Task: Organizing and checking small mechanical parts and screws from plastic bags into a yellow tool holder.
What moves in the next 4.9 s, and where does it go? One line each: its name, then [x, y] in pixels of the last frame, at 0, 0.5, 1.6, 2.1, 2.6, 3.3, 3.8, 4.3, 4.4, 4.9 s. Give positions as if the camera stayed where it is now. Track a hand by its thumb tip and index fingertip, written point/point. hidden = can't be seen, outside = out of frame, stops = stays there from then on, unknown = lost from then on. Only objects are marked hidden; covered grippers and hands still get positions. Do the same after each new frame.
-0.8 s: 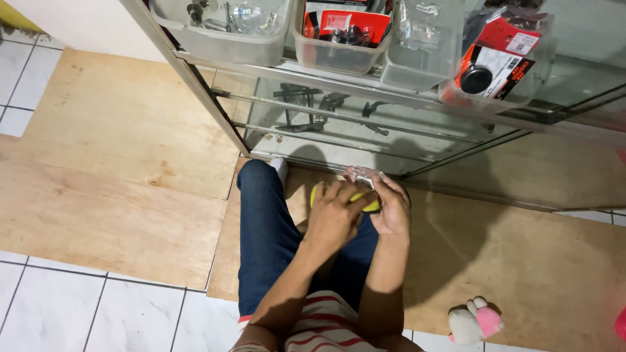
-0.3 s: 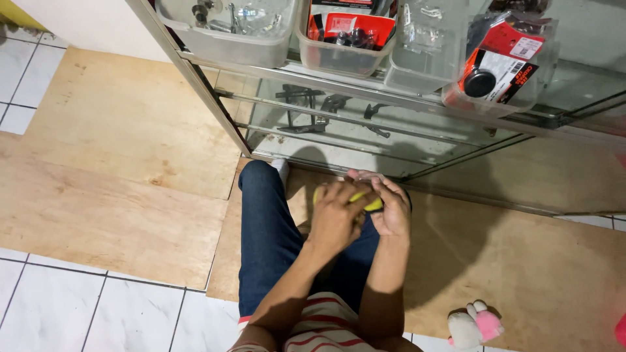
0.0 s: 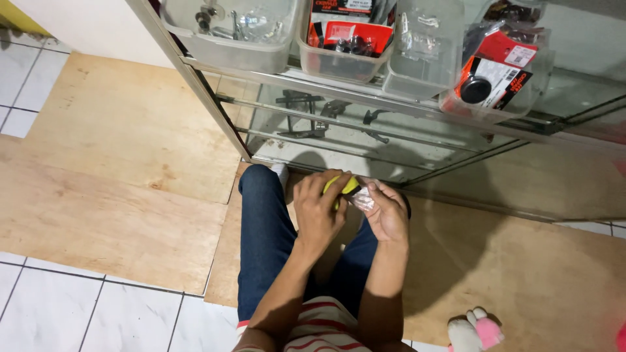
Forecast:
yellow and black sponge-like tool: [340, 187] [339, 184] [357, 209] [349, 202] [346, 204] [357, 208] [352, 209] [353, 211] [361, 217] [364, 222]
small clear plastic parts bag: [363, 198] [361, 194] [373, 188] [368, 197] [367, 195] [374, 191] [369, 191] [368, 192] [375, 192] [376, 192]
left hand: [345, 201]/[351, 178] [346, 200]/[349, 175] [358, 216]/[365, 192] [353, 211]/[357, 187] [353, 214]/[359, 190] [353, 211]/[355, 188] [352, 211]/[353, 189] [352, 211]/[351, 192] [358, 220]/[364, 199] [364, 225]/[370, 204]
right hand: [374, 185]/[361, 178] [372, 184]/[359, 175] [368, 193]/[367, 179] [365, 189]/[367, 183] [365, 189]/[367, 185] [368, 190]/[371, 185] [365, 191]/[369, 186] [362, 193]/[365, 187] [366, 191]/[372, 185] [368, 191]/[373, 185]

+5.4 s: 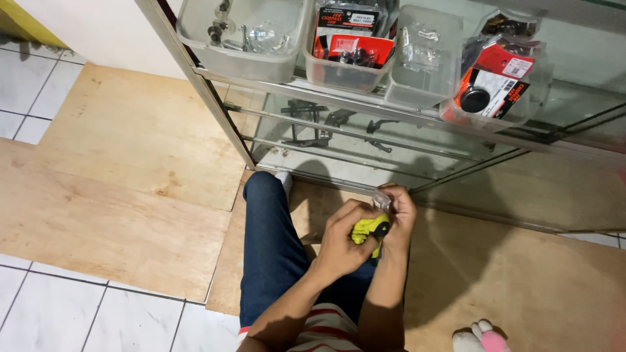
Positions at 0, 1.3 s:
yellow and black sponge-like tool: [370, 231] [351, 212]
small clear plastic parts bag: [381, 202] [378, 226]
left hand: [369, 233]/[372, 211] [356, 216]/[348, 195]
right hand: [373, 203]/[379, 196] [371, 219]/[371, 213]

